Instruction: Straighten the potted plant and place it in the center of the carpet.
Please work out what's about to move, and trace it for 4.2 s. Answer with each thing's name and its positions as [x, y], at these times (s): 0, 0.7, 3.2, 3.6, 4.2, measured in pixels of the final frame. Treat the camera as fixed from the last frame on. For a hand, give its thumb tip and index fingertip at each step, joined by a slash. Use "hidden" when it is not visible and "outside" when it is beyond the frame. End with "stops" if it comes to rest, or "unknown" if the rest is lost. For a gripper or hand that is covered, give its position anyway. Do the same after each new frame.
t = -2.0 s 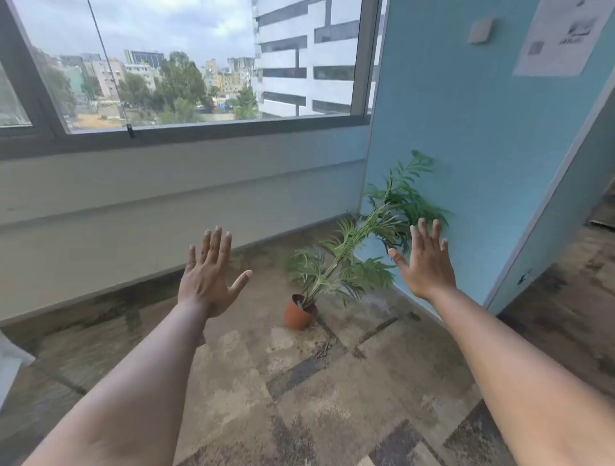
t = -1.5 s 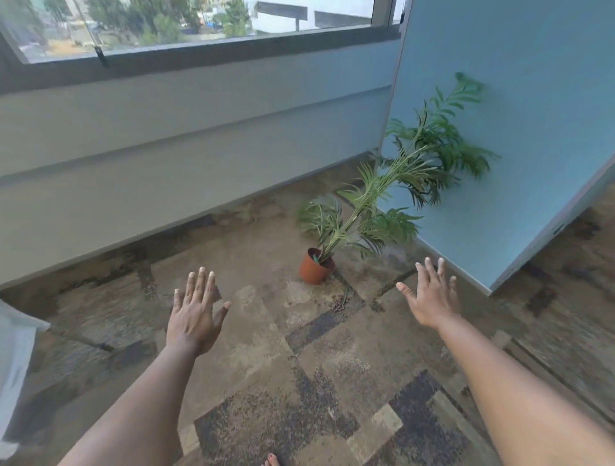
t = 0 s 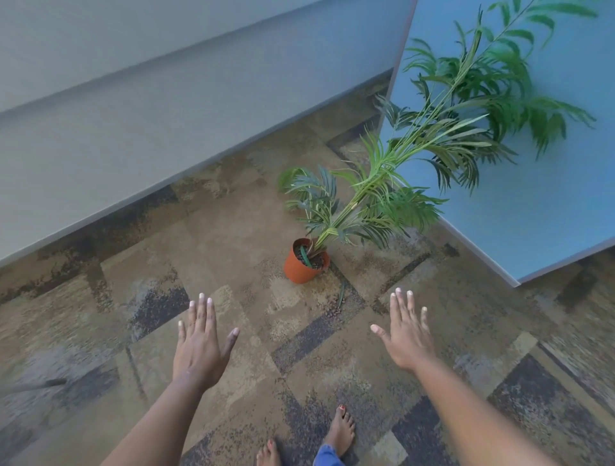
palm plant in orange pot: [307, 256] [307, 256] [291, 266] stops
left hand: [236, 328]/[206, 300] [217, 281]/[212, 285] unknown
right hand: [372, 323]/[397, 292] [344, 321]/[370, 304] [307, 272]/[314, 262] unknown

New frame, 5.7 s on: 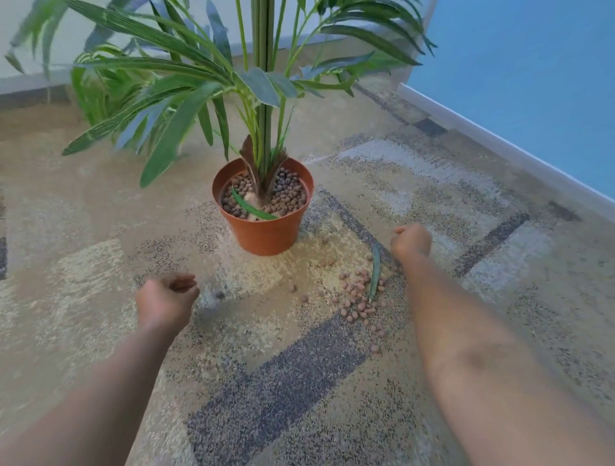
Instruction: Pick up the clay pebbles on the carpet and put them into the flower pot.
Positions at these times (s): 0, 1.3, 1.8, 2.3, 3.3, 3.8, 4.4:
left hand: [196, 289]/[194, 281] [268, 279]/[270, 272] [296, 282]/[298, 286] [256, 194]/[255, 196] [287, 257]/[284, 250] [295, 301]/[291, 282] [302, 307]/[309, 300]
right hand: [404, 244]/[397, 241] [334, 241]/[327, 233] [355, 191]/[359, 180] [279, 195]/[278, 181] [372, 285]/[374, 282] [374, 344]/[386, 333] [379, 329]/[384, 326]

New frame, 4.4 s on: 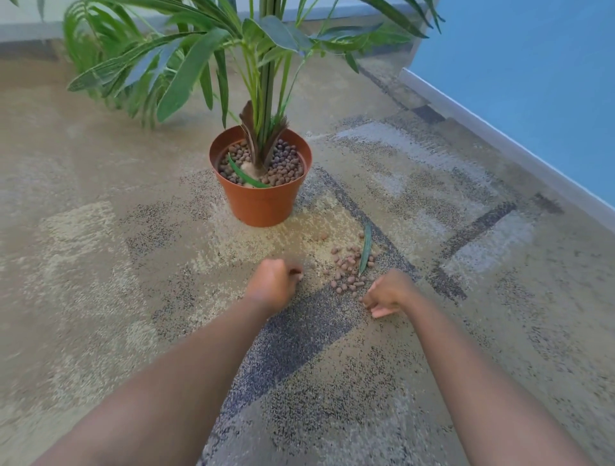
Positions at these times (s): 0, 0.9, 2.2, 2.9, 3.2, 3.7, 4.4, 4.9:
loose narrow green leaf: [366, 248] [366, 248] [363, 250] [240, 175] [241, 168] stops
left hand: [294, 277]/[301, 271] [294, 270]/[295, 262] [282, 241]/[275, 235] [281, 264]/[277, 260] [291, 255]/[285, 252] [344, 287]/[331, 258] [320, 295]/[322, 276] [325, 290]/[330, 279]
right hand: [367, 302]/[372, 300] [314, 184]/[315, 180] [363, 248]/[371, 252] [276, 171]/[274, 163] [347, 194]/[349, 190] [359, 260]/[366, 258] [355, 255]/[362, 256] [372, 247]/[373, 244]

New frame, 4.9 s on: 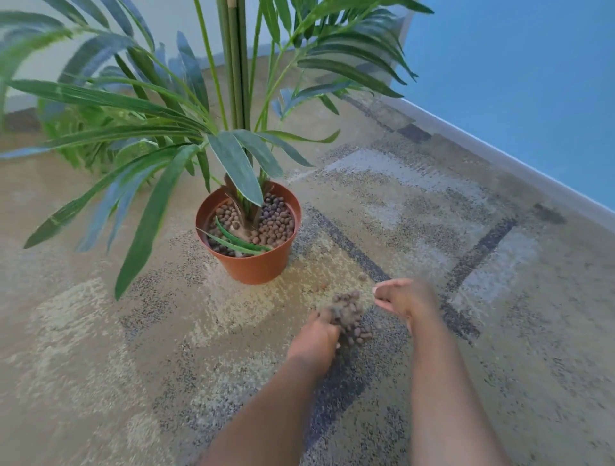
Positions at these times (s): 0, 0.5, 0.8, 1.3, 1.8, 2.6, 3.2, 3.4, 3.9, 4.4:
left hand: [331, 345]/[334, 331] [310, 338]/[318, 333] [319, 311]/[328, 314] [247, 205]/[245, 201] [249, 221]/[249, 215] [351, 334]/[348, 324] [317, 319]/[319, 321] [300, 300]/[300, 285] [338, 311]/[340, 303] [322, 314]/[332, 308]
right hand: [374, 294]/[374, 291] [331, 282]/[332, 278] [335, 265]/[334, 260] [287, 226]/[288, 221] [288, 219]/[288, 211] [358, 329]/[367, 323] [344, 308]/[346, 313] [347, 305]/[350, 310] [365, 317]/[369, 319] [359, 308]/[359, 297]

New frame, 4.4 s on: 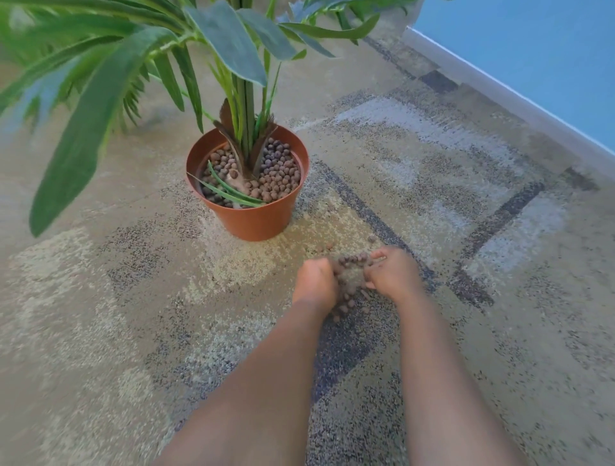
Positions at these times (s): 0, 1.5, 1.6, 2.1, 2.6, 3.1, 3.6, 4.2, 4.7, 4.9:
bunch of brown clay pebbles: [348, 283] [297, 262] [300, 261] [296, 262] [275, 168] [237, 186] hidden hidden hidden hidden
left hand: [326, 277]/[337, 272] [300, 259]/[307, 257] [303, 258]/[311, 258] [301, 250]/[308, 252] [298, 160]/[296, 162] [240, 164]/[248, 175] [325, 287]/[313, 256] [311, 284]/[318, 267] [312, 287]/[317, 289] [314, 270]/[320, 269]
right hand: [367, 273]/[368, 261] [339, 269]/[339, 265] [327, 268]/[327, 261] [305, 264]/[304, 252] [317, 151]/[318, 134] [289, 185]/[271, 183] [357, 294]/[378, 285] [333, 282]/[336, 279] [330, 283]/[326, 277] [336, 263]/[334, 256]

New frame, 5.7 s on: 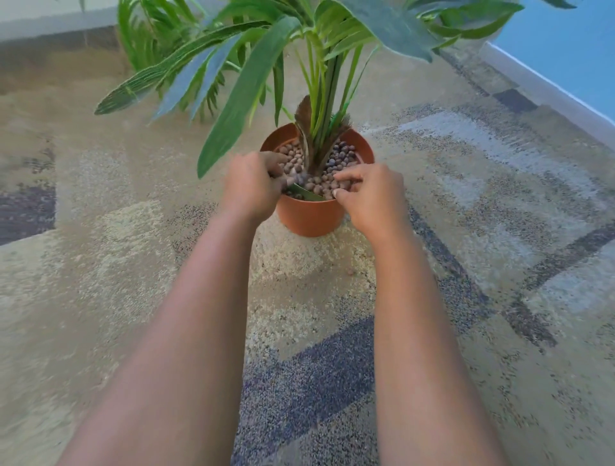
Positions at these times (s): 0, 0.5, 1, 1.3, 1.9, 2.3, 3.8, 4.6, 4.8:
left hand: [284, 177]/[283, 160] [324, 165]/[322, 163] [343, 288]/[358, 265] [344, 280]/[349, 276] [338, 285]/[342, 280] [356, 280]/[359, 278] [353, 297]/[351, 309] [378, 310]/[373, 331] [361, 289]/[373, 308]
right hand: [336, 190]/[339, 170] [399, 199]/[402, 182] [427, 268]/[425, 237] [424, 270]/[418, 253] [471, 297]/[486, 273] [469, 289]/[462, 270] [406, 327]/[403, 322] [392, 309]/[392, 308] [386, 313]/[391, 310]

